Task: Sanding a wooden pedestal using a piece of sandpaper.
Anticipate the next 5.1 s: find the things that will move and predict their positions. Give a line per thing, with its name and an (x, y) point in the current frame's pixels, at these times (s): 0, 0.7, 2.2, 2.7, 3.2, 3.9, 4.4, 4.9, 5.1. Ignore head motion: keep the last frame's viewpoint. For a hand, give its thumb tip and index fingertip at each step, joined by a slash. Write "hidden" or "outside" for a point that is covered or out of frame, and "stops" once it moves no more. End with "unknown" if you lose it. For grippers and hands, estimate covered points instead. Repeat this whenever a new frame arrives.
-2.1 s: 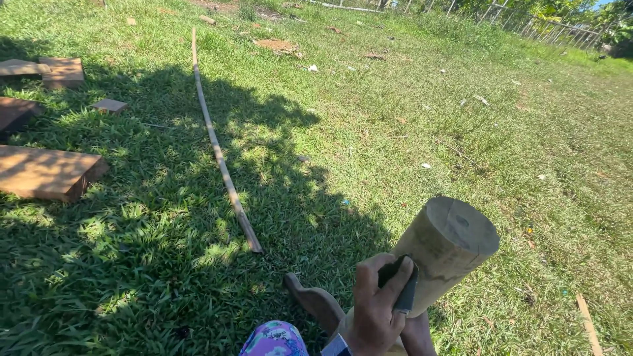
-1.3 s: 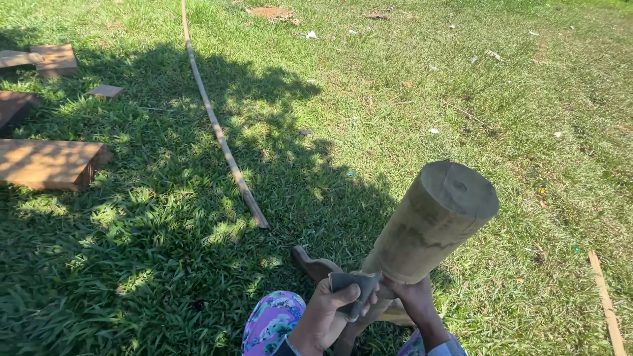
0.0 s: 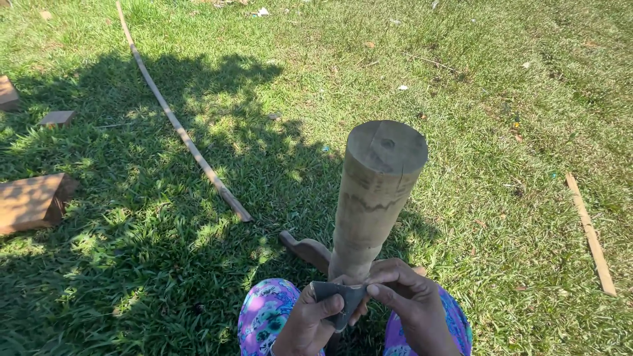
dark folded sandpaper: (338, 301) (325, 296) (399, 215) (390, 220) (348, 211) (322, 238) (347, 282) (356, 278) (354, 280)
left hand: (338, 296)/(356, 287) (324, 288)/(338, 279) (391, 210)/(409, 191) (381, 219)/(403, 202) (350, 222)/(345, 188) (296, 227)/(309, 221) (333, 261)/(342, 269) (319, 275)/(342, 264) (339, 288)/(355, 268)
right hand: (374, 290)/(372, 287) (473, 244)/(459, 248) (357, 248)/(383, 217) (359, 251)/(384, 217) (352, 248)/(377, 219) (356, 254)/(379, 222) (400, 271)/(404, 246) (385, 272)/(387, 261) (382, 273)/(388, 263)

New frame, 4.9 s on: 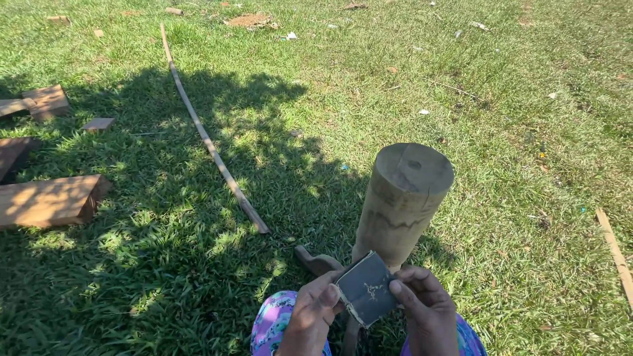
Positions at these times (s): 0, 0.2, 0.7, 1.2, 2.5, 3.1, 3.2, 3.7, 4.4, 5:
dark folded sandpaper: (367, 289) (365, 291) (390, 222) (385, 201) (372, 249) (397, 269) (404, 261) (401, 264) (397, 233) (388, 237)
left hand: (331, 281)/(354, 274) (350, 296)/(366, 279) (390, 245)/(387, 214) (398, 232)/(395, 206) (376, 266)/(384, 247) (397, 278)/(414, 263) (404, 268)/(420, 254) (403, 268)/(418, 256) (403, 242)/(416, 224) (388, 246)/(391, 220)
right hand: (395, 286)/(398, 276) (393, 286)/(399, 277) (458, 227)/(470, 200) (438, 183)/(423, 165) (455, 208)/(443, 168) (381, 268)/(400, 238) (382, 270)/(401, 239) (385, 271)/(403, 239) (380, 269)/(401, 240) (374, 271)/(395, 242)

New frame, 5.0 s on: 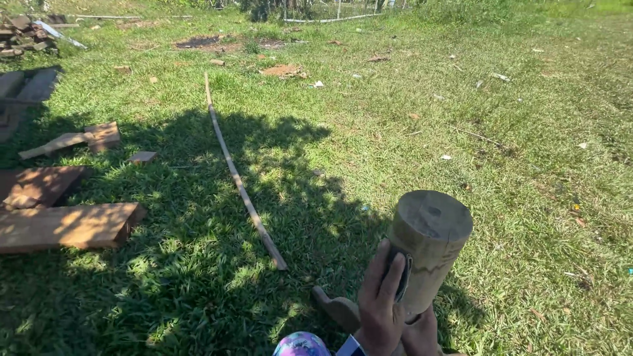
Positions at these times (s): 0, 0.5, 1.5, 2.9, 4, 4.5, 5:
dark folded sandpaper: (398, 274) (390, 231) (366, 272) (406, 267) (409, 272) (361, 326) outside
left hand: (398, 283)/(399, 257) (395, 253)/(401, 230) (369, 287)/(370, 263) (427, 289)/(428, 270) (412, 291)/(426, 273) (344, 329)/(347, 306) (380, 352)/(387, 338)

